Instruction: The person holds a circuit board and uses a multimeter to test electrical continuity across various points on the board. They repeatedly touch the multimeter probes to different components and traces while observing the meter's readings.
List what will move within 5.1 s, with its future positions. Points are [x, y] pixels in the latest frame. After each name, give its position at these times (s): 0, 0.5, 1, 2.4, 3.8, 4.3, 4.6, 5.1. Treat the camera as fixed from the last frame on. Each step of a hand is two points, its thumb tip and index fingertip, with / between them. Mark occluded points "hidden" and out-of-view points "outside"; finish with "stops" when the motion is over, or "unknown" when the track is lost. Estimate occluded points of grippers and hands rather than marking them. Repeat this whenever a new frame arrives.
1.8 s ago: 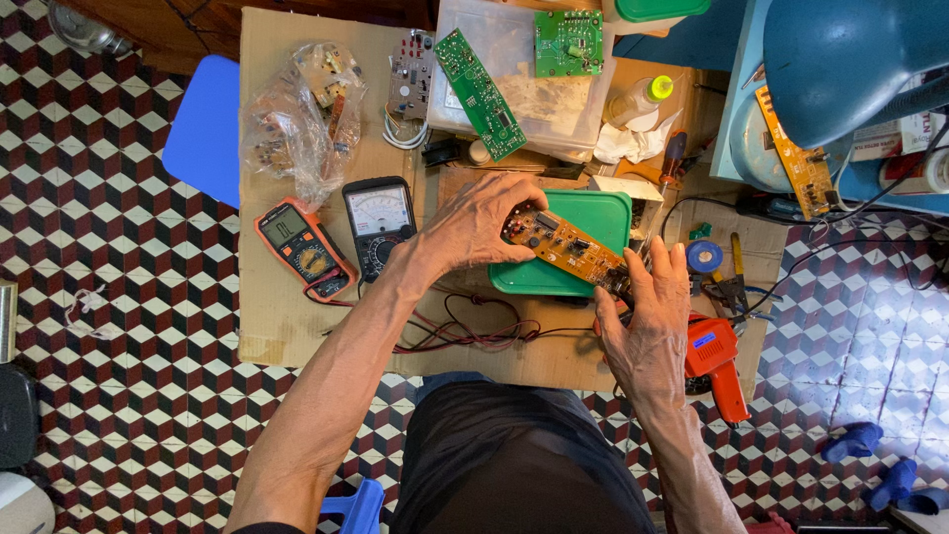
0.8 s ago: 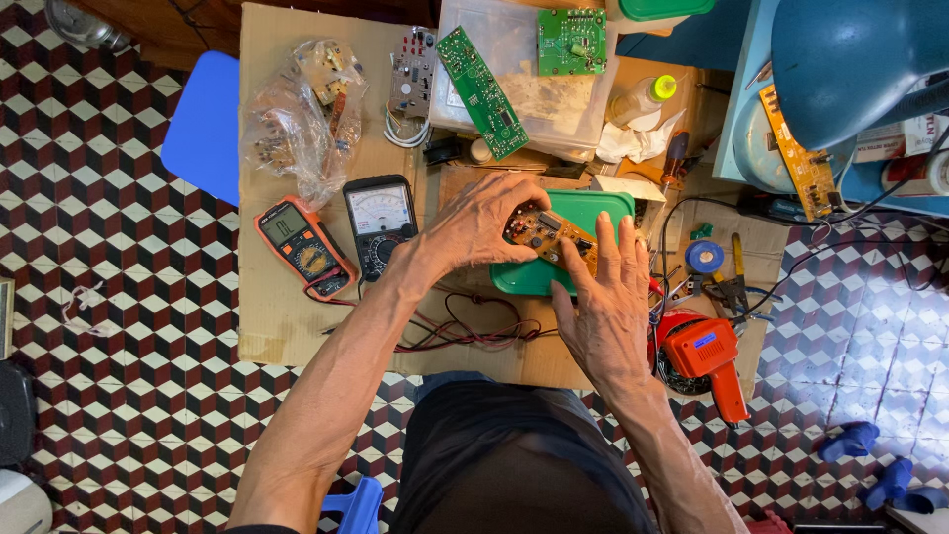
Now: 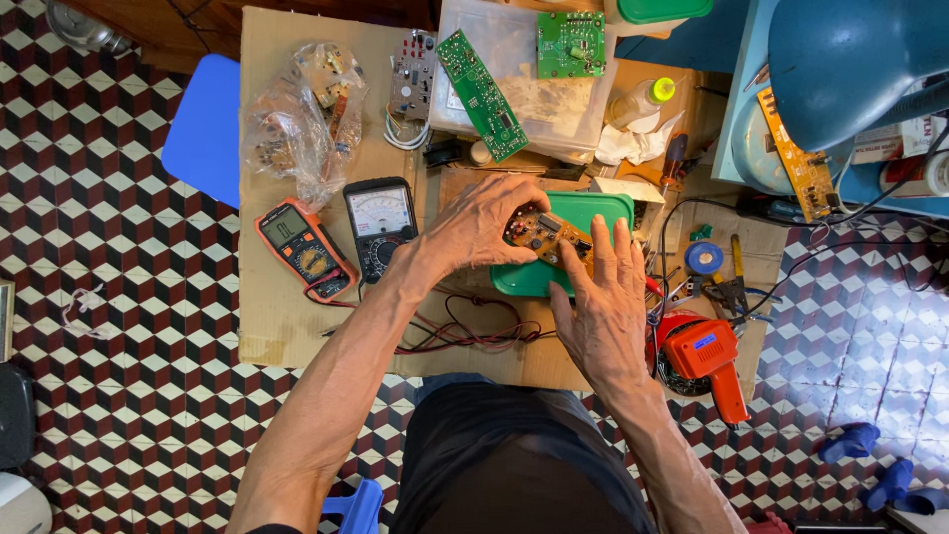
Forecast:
right hand: [553, 291]/[565, 244] [555, 288]/[566, 242] [580, 289]/[605, 238] [566, 296]/[580, 248] stops

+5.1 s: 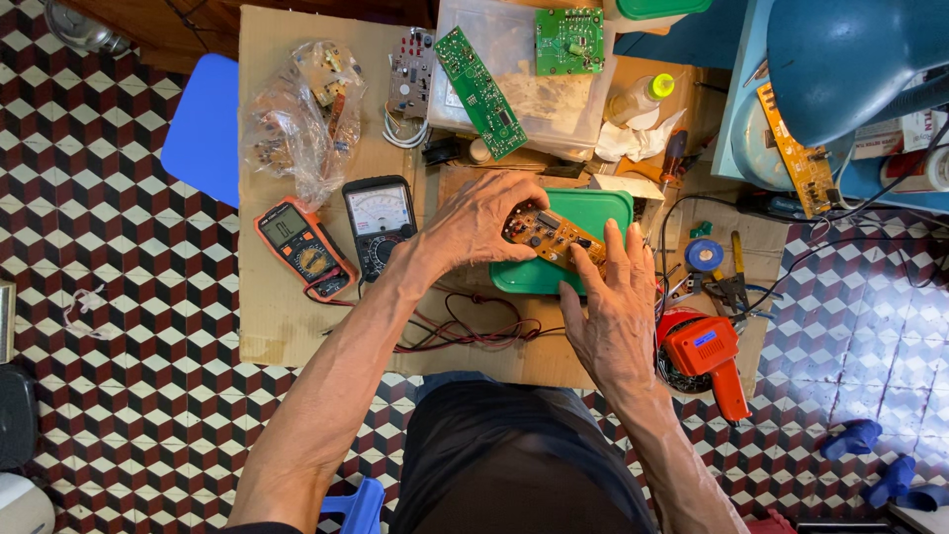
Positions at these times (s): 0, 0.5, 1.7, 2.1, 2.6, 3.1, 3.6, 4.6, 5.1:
right hand: [563, 291]/[576, 249] [565, 291]/[574, 249] [565, 293]/[575, 248] [565, 291]/[574, 248] [560, 290]/[572, 244] [546, 282]/[553, 236] stops

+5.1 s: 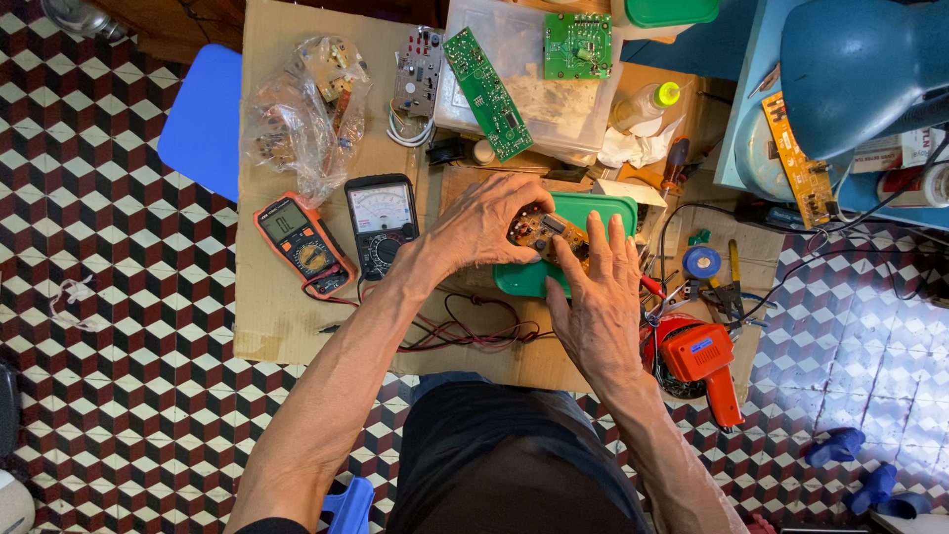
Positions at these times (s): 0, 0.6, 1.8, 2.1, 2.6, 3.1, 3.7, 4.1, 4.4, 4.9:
right hand: [547, 285]/[556, 242] [548, 285]/[557, 241] [562, 283]/[584, 233] [560, 283]/[582, 234] [549, 287]/[560, 239] stops

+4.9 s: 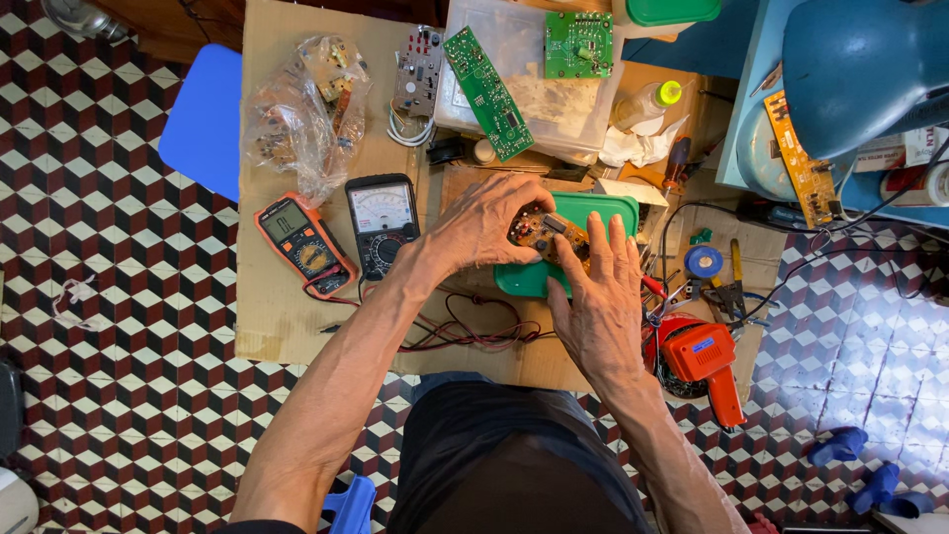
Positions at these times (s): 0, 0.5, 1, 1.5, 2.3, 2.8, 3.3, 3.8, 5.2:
left hand: [534, 257]/[543, 207] [533, 257]/[542, 208] [534, 258]/[541, 206] [534, 258]/[542, 206] [534, 257]/[543, 207] [533, 257]/[541, 206] [534, 255]/[542, 205] [534, 257]/[546, 200] [460, 369]/[500, 303]
right hand: [551, 285]/[559, 239] [549, 285]/[557, 239] [548, 284]/[557, 238] [547, 284]/[557, 237] [548, 284]/[558, 238] [549, 283]/[556, 237] [547, 283]/[556, 237] [548, 281]/[559, 234] [514, 511]/[511, 424]

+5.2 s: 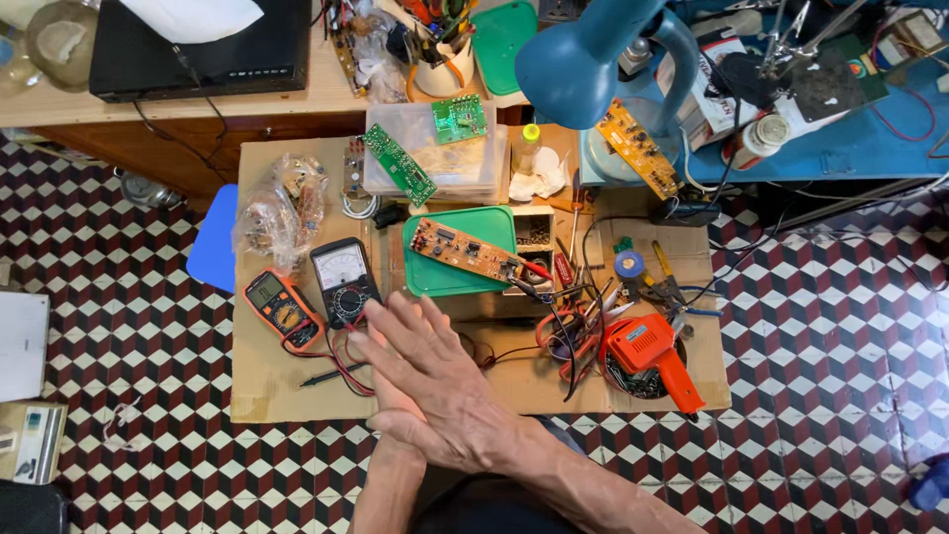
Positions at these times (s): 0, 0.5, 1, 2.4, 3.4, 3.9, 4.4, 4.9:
left hand: [366, 338]/[407, 297] [448, 353]/[452, 311] [532, 291]/[526, 285] [363, 181]/[361, 169] [434, 339]/[441, 332] [457, 318]/[460, 311] [479, 314]/[478, 309] [445, 308]/[444, 301]
right hand: [387, 421]/[377, 345] [489, 325]/[437, 318] [671, 266]/[639, 259] [677, 187]/[687, 160] [547, 294]/[548, 270] [546, 297]/[549, 270] [545, 298]/[549, 272] [538, 290]/[541, 265]

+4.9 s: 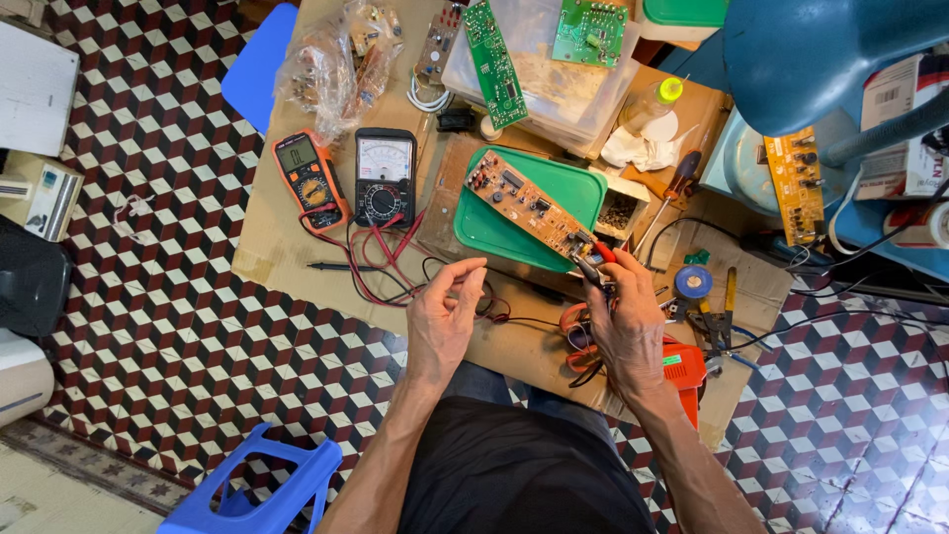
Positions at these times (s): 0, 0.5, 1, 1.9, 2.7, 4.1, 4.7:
long orange circuit board: [529, 208] [552, 202] [536, 200] [533, 209] stops
left hand: [478, 276]/[480, 264] [473, 282]/[476, 271] [482, 291]/[485, 280] [493, 222]/[504, 144] [494, 216]/[517, 170] [499, 218]/[521, 171] [502, 225]/[523, 174]
right hand: [590, 288]/[607, 262] [619, 282]/[608, 272] [618, 268]/[595, 279] [594, 292]/[636, 242] [506, 238]/[544, 199] [517, 236]/[559, 187] [496, 234]/[520, 176]

